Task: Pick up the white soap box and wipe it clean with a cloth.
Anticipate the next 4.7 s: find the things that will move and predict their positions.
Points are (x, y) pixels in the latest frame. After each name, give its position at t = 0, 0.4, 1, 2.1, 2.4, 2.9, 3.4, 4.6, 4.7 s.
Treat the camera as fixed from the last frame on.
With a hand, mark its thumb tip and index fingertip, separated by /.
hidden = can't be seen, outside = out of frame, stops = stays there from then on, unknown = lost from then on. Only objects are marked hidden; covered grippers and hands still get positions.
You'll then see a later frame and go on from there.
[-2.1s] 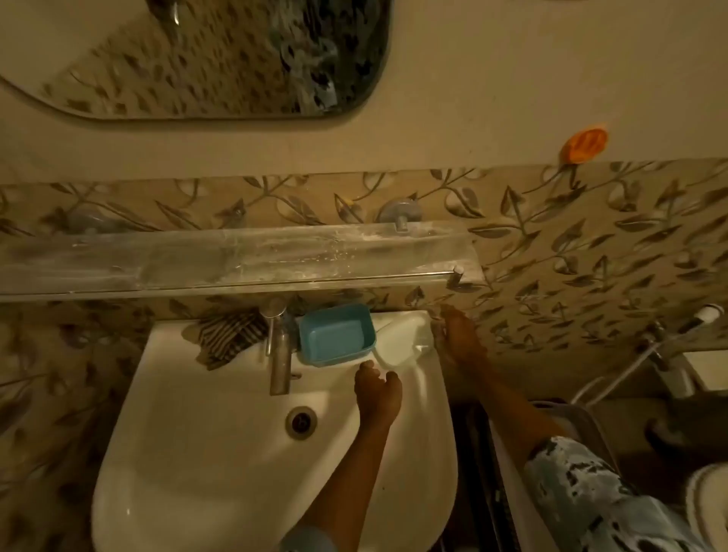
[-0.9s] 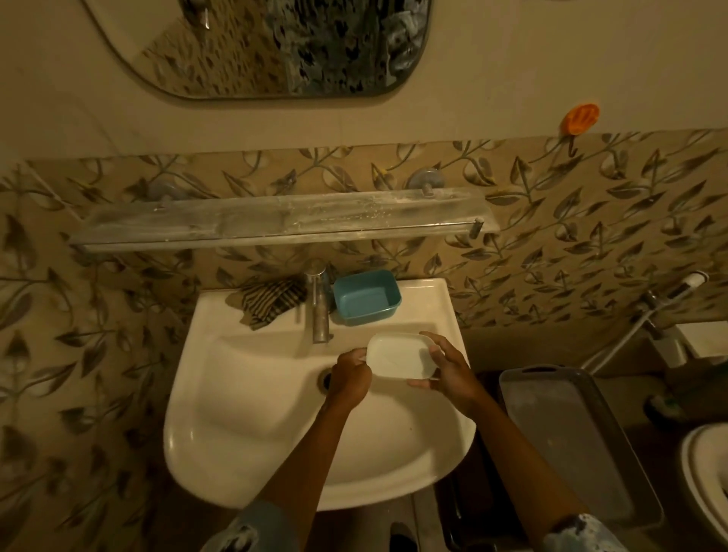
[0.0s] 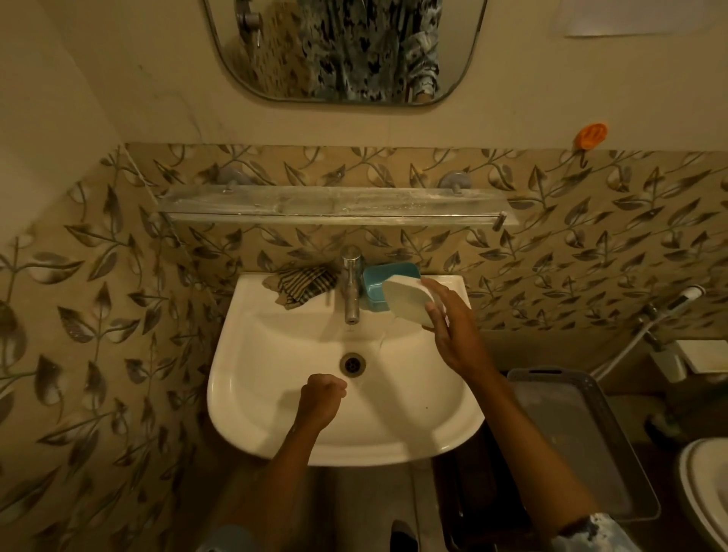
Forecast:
white soap box: (409, 300) (409, 299) (403, 323) (408, 354) (415, 346) (393, 331) (407, 348) (412, 349) (413, 347)
striped cloth: (304, 286) (304, 286) (304, 286) (316, 281) (310, 287) (360, 300) (405, 367) (390, 347) (398, 364)
left hand: (345, 393)/(350, 391) (346, 387)/(352, 389) (354, 357)/(357, 349) (311, 293)/(313, 272) (313, 292)/(302, 284) (366, 293)/(362, 284) (393, 383)/(417, 366) (398, 322)/(407, 324) (411, 342)/(419, 336)
right hand: (428, 304)/(426, 277) (425, 310)/(422, 281) (415, 330)/(413, 307) (419, 344)/(390, 343) (427, 334)/(397, 334) (407, 310)/(380, 313) (416, 329)/(387, 331) (414, 330)/(412, 311) (421, 326)/(414, 308)

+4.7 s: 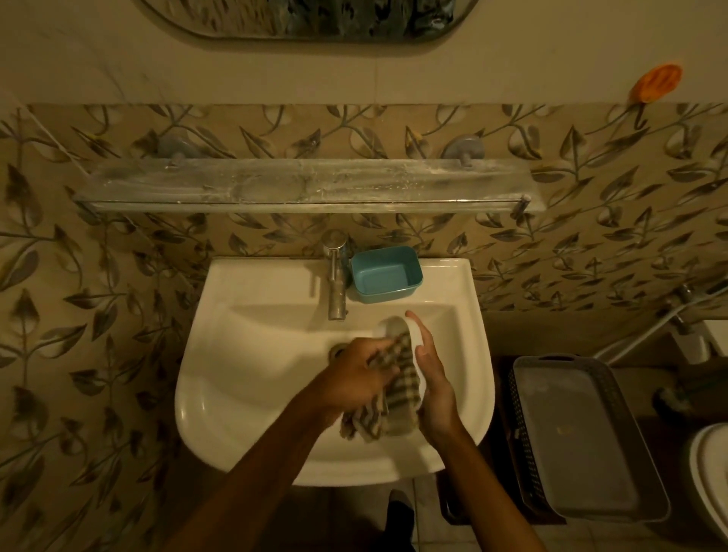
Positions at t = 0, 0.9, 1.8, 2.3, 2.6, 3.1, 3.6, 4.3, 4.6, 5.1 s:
white soap box: (404, 366) (401, 403) (423, 366) (427, 372) (436, 355) (419, 378) (407, 377) (405, 361) (388, 330) (394, 311)
striped cloth: (384, 387) (382, 369) (415, 382) (416, 423) (372, 372) (390, 309) (381, 296) (368, 341) (352, 354) (372, 353)
left hand: (401, 363)/(412, 352) (367, 368)/(383, 359) (413, 382)/(422, 351) (420, 416)/(430, 407) (367, 340)/(376, 327) (410, 318)/(393, 287) (387, 307)/(374, 276) (376, 309)/(383, 293) (349, 330)/(339, 313) (363, 328)/(336, 301)
right hand: (413, 342)/(408, 315) (402, 366)/(379, 383) (422, 335)/(401, 328) (435, 344)/(415, 333) (438, 332)/(423, 327) (414, 337)/(409, 323) (402, 343)/(406, 331) (399, 323)/(409, 315) (396, 297)/(411, 294) (415, 276)/(426, 272)

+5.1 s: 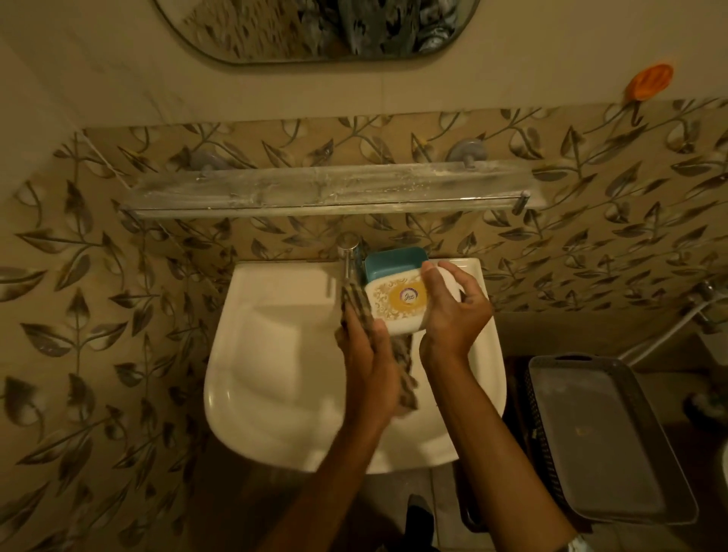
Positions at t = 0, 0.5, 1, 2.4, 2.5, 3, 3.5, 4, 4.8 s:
white soap box: (403, 300) (408, 322) (389, 321) (399, 330) (402, 352) (407, 348) (390, 322) (399, 301) hidden
striped cloth: (381, 336) (377, 326) (354, 312) (364, 334) (368, 353) (367, 347) (354, 285) (407, 338) (399, 297)
left hand: (374, 316)/(349, 293) (389, 319)/(361, 283) (367, 314)/(345, 282) (366, 320)/(357, 295) (368, 300)/(384, 302) (380, 300)/(386, 282) (353, 283)/(346, 256) (421, 368)/(419, 331) (418, 317)/(406, 286)
right hand: (421, 268)/(432, 265) (428, 271)/(434, 284) (395, 299)/(393, 275) (408, 307)/(409, 303) (401, 321)/(401, 315) (418, 311)/(420, 309) (407, 325)/(398, 319) (422, 302)/(382, 310) (414, 326)/(385, 319)

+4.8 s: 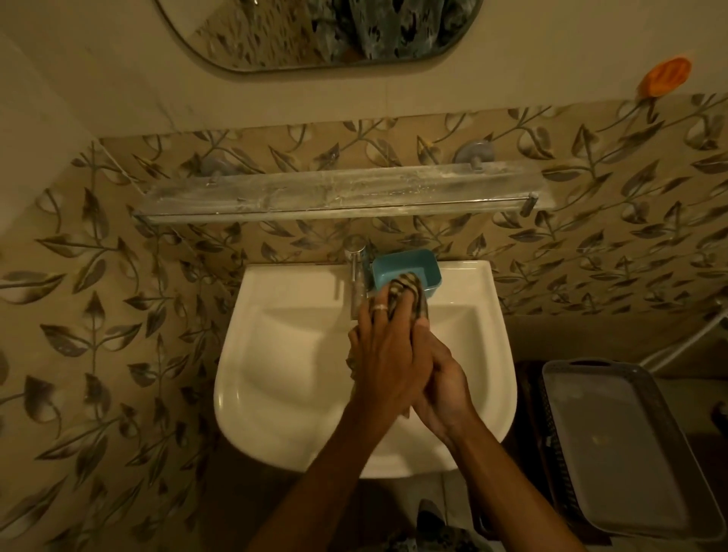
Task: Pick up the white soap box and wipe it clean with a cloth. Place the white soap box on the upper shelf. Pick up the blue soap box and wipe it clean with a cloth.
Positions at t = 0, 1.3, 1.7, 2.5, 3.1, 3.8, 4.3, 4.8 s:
white soap box: hidden (392, 321) (330, 280) (288, 167) (287, 186) stops
blue soap box: (407, 271) (407, 271) (407, 271) (407, 271) (407, 271) (404, 275) (409, 291) (393, 322)
striped cloth: (403, 300) (310, 273) (310, 273) (310, 273) (310, 273) (322, 271) (318, 288) (379, 279)
left hand: (422, 321)/(411, 289) (330, 283)/(337, 275) (328, 297)/(322, 253) (270, 185)/(246, 162) (274, 206)/(252, 172) (327, 289)/(323, 262) (311, 278)/(307, 289) (375, 283)/(383, 261)
right hand: (418, 330)/(390, 323) (385, 325)/(374, 321) (328, 310)/(332, 273) (302, 186)/(316, 144) (311, 200)/(329, 163) (415, 297)/(408, 269) (408, 298)/(408, 304) (399, 310)/(381, 307)

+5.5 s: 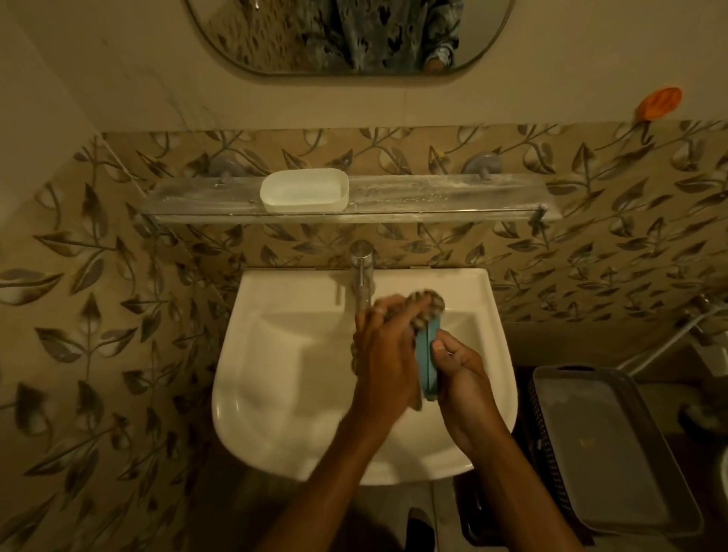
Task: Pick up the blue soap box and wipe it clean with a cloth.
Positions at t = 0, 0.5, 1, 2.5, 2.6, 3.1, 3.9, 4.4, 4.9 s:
blue soap box: (427, 353) (428, 378) (464, 335) (504, 331) (521, 336) (547, 344) (601, 358) (601, 311) (587, 281)
striped cloth: (416, 313) (406, 356) (376, 381) (431, 309) (428, 328) (438, 329) (436, 332) (422, 302) (457, 308)
left hand: (415, 318)/(423, 298) (417, 315)/(440, 289) (349, 360)/(371, 333) (446, 317)/(435, 275) (413, 293)/(409, 259) (419, 280)/(419, 243) (469, 285)/(460, 269) (424, 242)/(417, 222) (526, 307)/(527, 262)
right hand: (433, 338)/(410, 329) (437, 352)/(408, 346) (484, 333)/(460, 330) (486, 288)/(464, 316) (486, 286)/(471, 320) (499, 291)/(480, 323) (511, 274)/(484, 301) (563, 270)/(539, 297) (508, 275)/(504, 307)

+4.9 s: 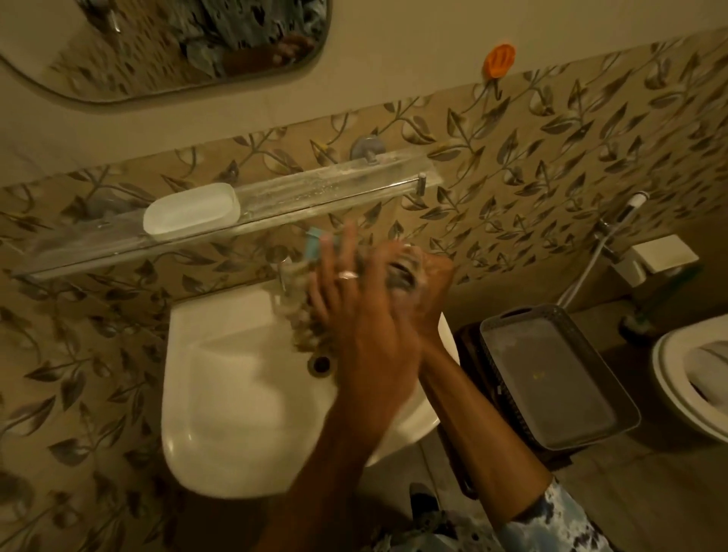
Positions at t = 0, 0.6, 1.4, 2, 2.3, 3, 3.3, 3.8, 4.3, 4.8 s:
blue soap box: (318, 245) (326, 239) (367, 295) (392, 259) (372, 277) (343, 267) (373, 321) (366, 274) (380, 270) (380, 293)
striped cloth: (347, 290) (357, 281) (341, 288) (344, 275) (361, 323) (364, 287) (307, 315) (299, 280) (358, 244) (345, 309)
left hand: (397, 273)/(391, 231) (419, 277)/(416, 250) (366, 271)/(348, 259) (386, 262)/(366, 219) (333, 236)/(316, 209) (409, 281)/(386, 251) (282, 246)/(304, 254) (288, 227)/(284, 216) (367, 245)/(367, 222) (360, 258)/(364, 232)
right hand: (389, 247)/(387, 277) (399, 251)/(384, 291) (383, 259)/(371, 271) (400, 231)/(388, 259) (401, 242)/(385, 267) (378, 279)/(385, 295) (419, 254)/(368, 287) (395, 253)/(363, 248) (405, 235)/(372, 231) (408, 259)/(367, 256)

